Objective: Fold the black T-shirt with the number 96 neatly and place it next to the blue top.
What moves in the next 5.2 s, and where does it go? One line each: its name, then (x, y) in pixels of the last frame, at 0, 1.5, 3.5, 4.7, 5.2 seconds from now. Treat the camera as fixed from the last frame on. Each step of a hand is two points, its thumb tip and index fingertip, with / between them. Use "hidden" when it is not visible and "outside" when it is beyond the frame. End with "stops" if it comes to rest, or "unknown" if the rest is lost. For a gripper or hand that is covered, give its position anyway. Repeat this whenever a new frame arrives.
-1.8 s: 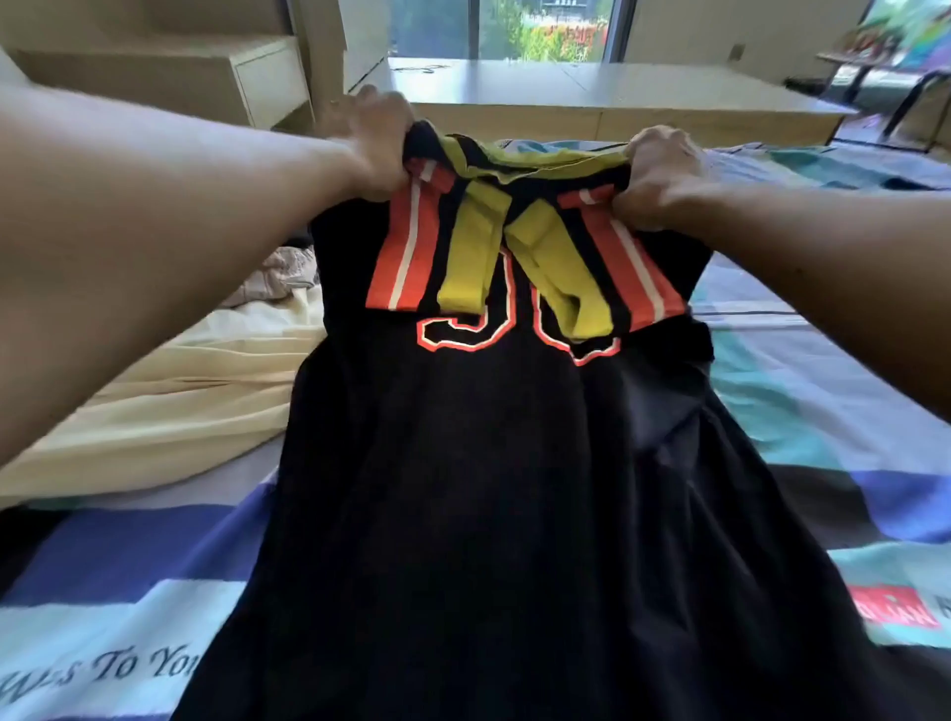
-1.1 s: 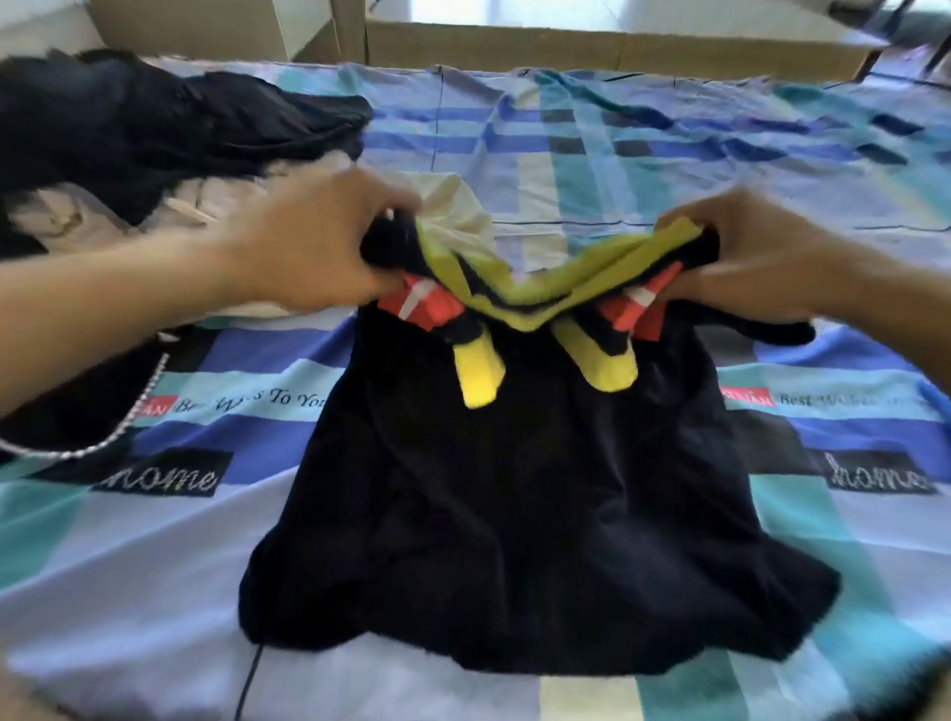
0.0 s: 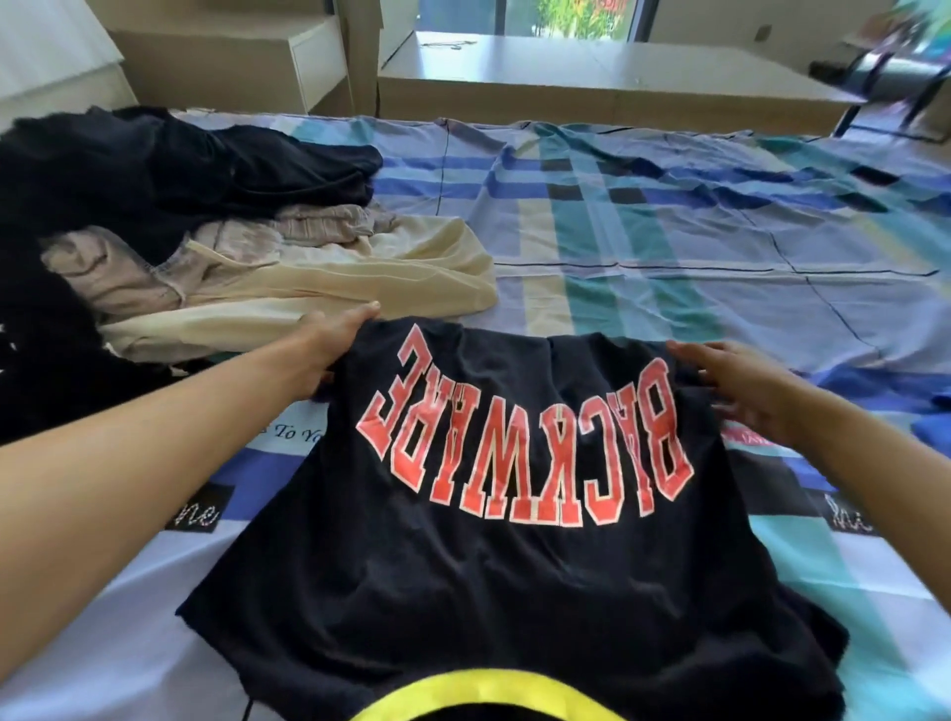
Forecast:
black T-shirt with number 96: (520, 528) (553, 454) hidden (554, 509) (554, 509)
left hand: (388, 303)/(368, 337) (313, 452)/(366, 432) unknown
right hand: (661, 344)/(665, 362) (816, 493)/(746, 457) unknown

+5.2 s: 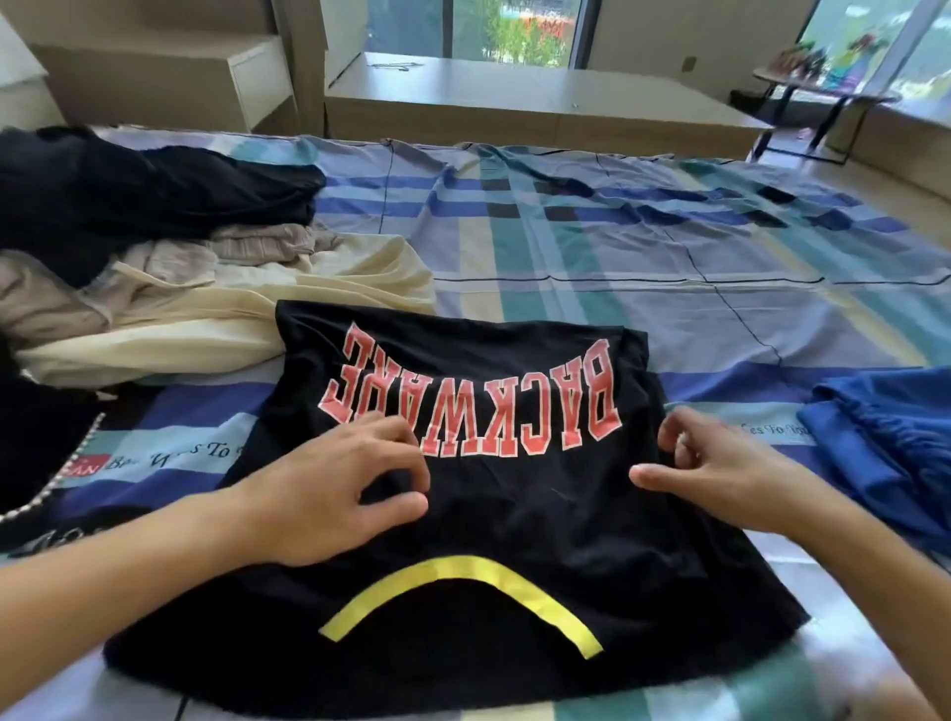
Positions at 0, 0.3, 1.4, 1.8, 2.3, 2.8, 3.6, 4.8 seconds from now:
black T-shirt with number 96: (468, 505) (468, 477) (457, 522) (458, 586) (459, 588) (467, 558) (476, 576) (210, 657)
left hand: (434, 504)/(429, 497) (382, 339)/(374, 300) (280, 351)/(252, 334) (211, 623)/(178, 606) (318, 436)/(305, 441) (287, 411)/(263, 446) (381, 460)/(355, 414) (325, 416)/(330, 445)
right hand: (627, 476)/(667, 456) (576, 361)/(623, 323) (648, 394)/(687, 391) (746, 598)/(736, 568) (632, 451)/(656, 457) (639, 421)/(644, 445) (666, 465)/(674, 470) (299, 511)/(281, 447)

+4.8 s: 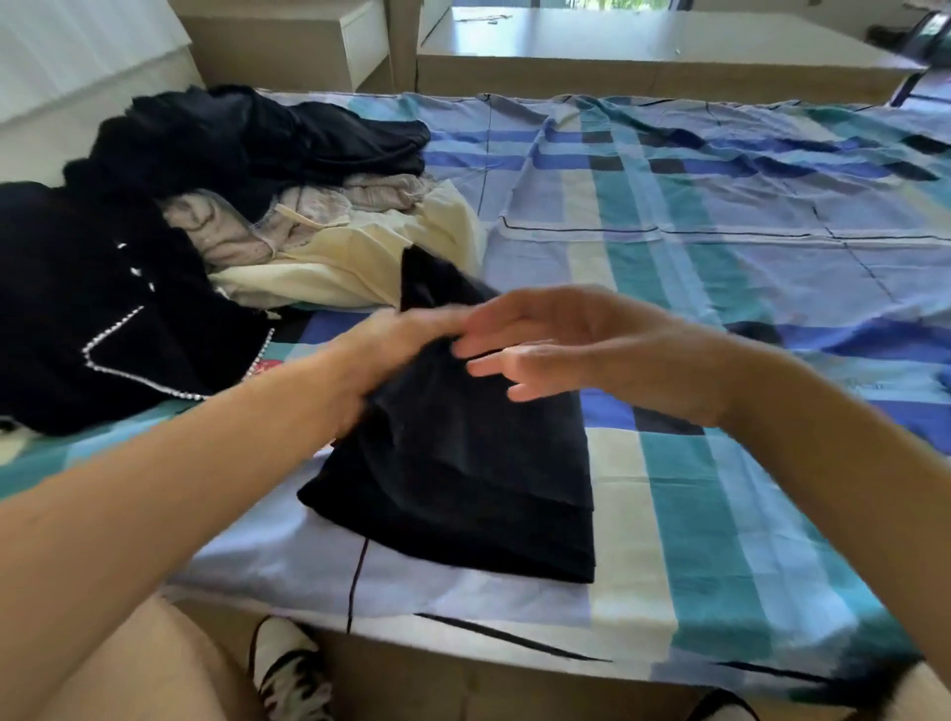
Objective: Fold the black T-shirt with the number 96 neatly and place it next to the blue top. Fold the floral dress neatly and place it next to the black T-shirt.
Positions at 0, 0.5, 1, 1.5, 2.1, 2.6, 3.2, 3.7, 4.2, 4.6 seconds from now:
black T-shirt with number 96: (468, 453) (446, 455) (454, 453) (568, 431) outside outside outside outside hidden hidden
left hand: (495, 318)/(486, 350) (451, 364)/(472, 314) (430, 405)/(364, 355) (492, 433)/(460, 327) outside outside outside (664, 310)/(636, 286) (441, 328)/(436, 286) (421, 317)/(410, 284)
right hand: (506, 372)/(471, 333) (480, 430)/(484, 366) (532, 448)/(542, 383) (613, 432)/(603, 364) outside outside outside (763, 246)/(782, 192) (587, 311)/(596, 259) (577, 352)/(578, 281)

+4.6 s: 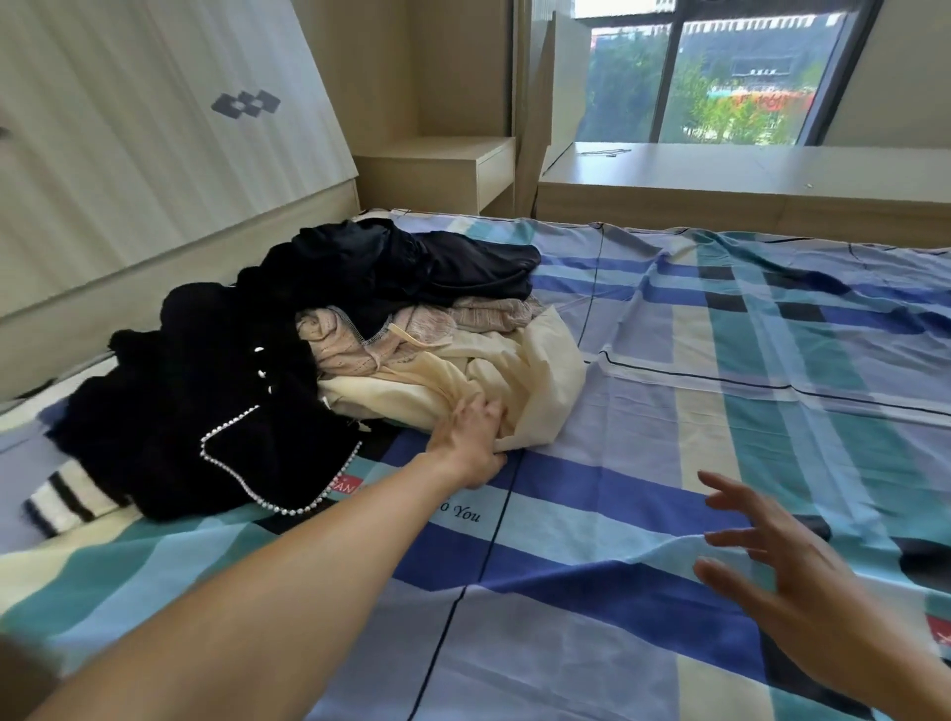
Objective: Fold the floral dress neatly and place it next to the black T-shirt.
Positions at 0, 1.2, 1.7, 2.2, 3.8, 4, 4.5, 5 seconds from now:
cream and black floral dress: (468, 379) hidden (592, 374) (638, 461) (660, 574) (703, 542) (660, 574) (666, 592)

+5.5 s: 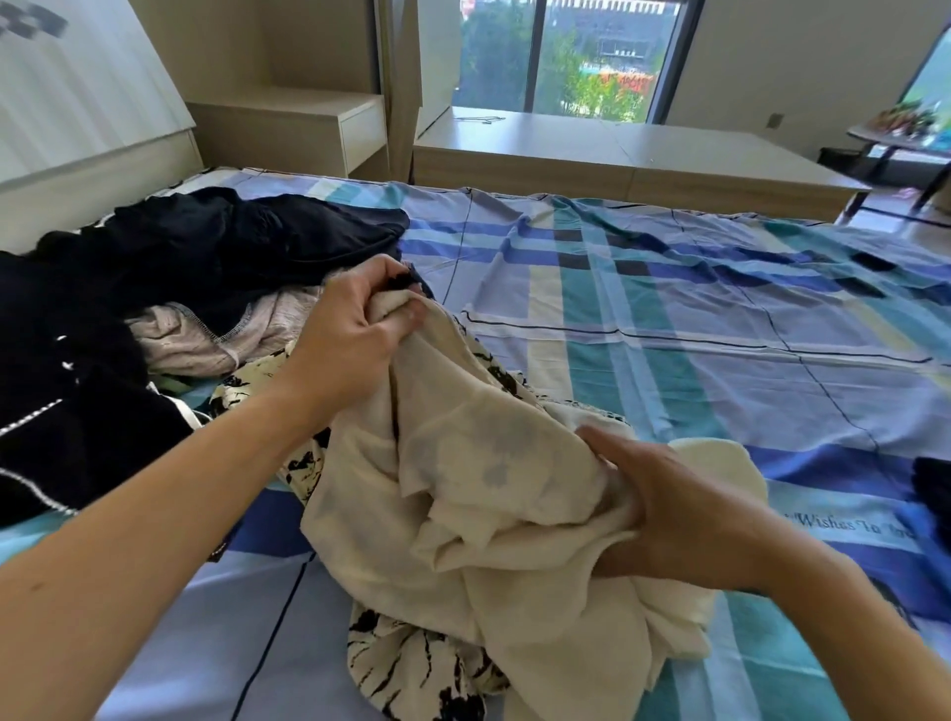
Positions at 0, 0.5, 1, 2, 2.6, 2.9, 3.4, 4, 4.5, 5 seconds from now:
cream and black floral dress: (475, 505) (508, 539) (514, 535) (511, 523) (459, 521) (450, 496) (523, 487) (460, 442) (454, 466) (485, 494)
left hand: (423, 305)/(429, 300) (515, 466)/(576, 458) (541, 542)/(511, 460) (464, 358)/(476, 379) (608, 451)/(557, 452) (503, 424)/(494, 405) (551, 382)/(579, 331) (339, 266)/(350, 277) (415, 307)/(439, 279) (482, 452)/(485, 325)
right hand: (569, 569)/(551, 474) (749, 438)/(736, 405) (557, 525)/(556, 479) (677, 560)/(664, 410) (538, 494)/(527, 431) (639, 440)/(596, 408) (602, 517)/(579, 460) (672, 370)/(703, 352) (482, 521)/(507, 443) (749, 411)/(740, 378)

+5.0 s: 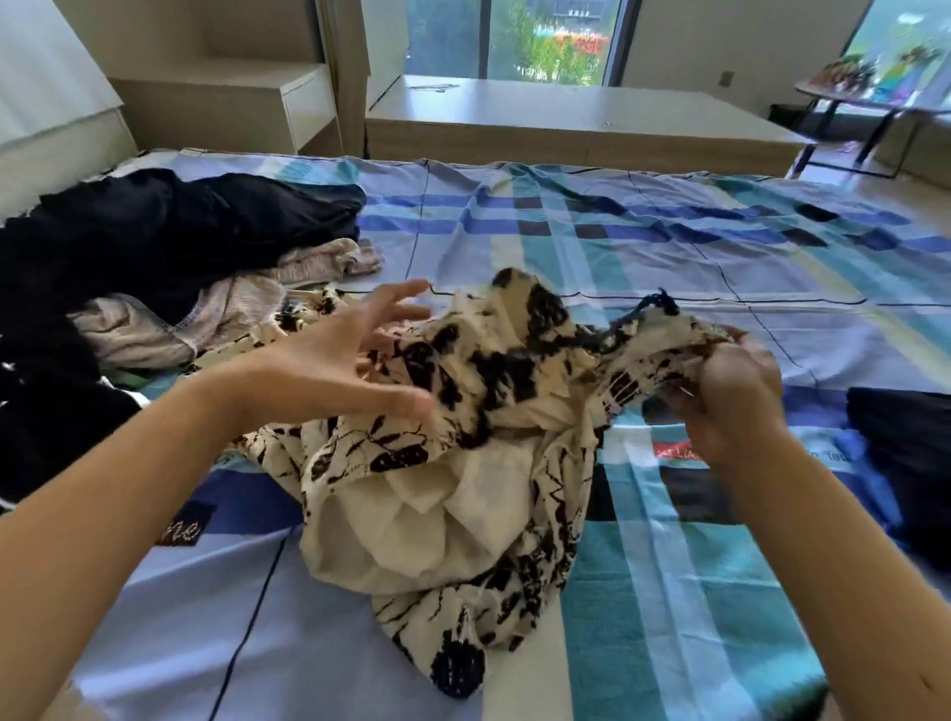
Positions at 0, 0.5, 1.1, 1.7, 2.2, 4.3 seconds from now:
cream and black floral dress: (453, 453) (457, 461) (458, 449) (453, 393) (437, 433) (467, 165)
left hand: (442, 408)/(440, 289) (446, 430)/(447, 424) (374, 500)/(334, 501) (461, 322)/(510, 344) (497, 434)/(454, 476) outside
right hand: (695, 355)/(687, 325) (566, 463)/(574, 388) (623, 384)/(630, 388) (647, 366)/(616, 335) (651, 414)/(649, 421) outside

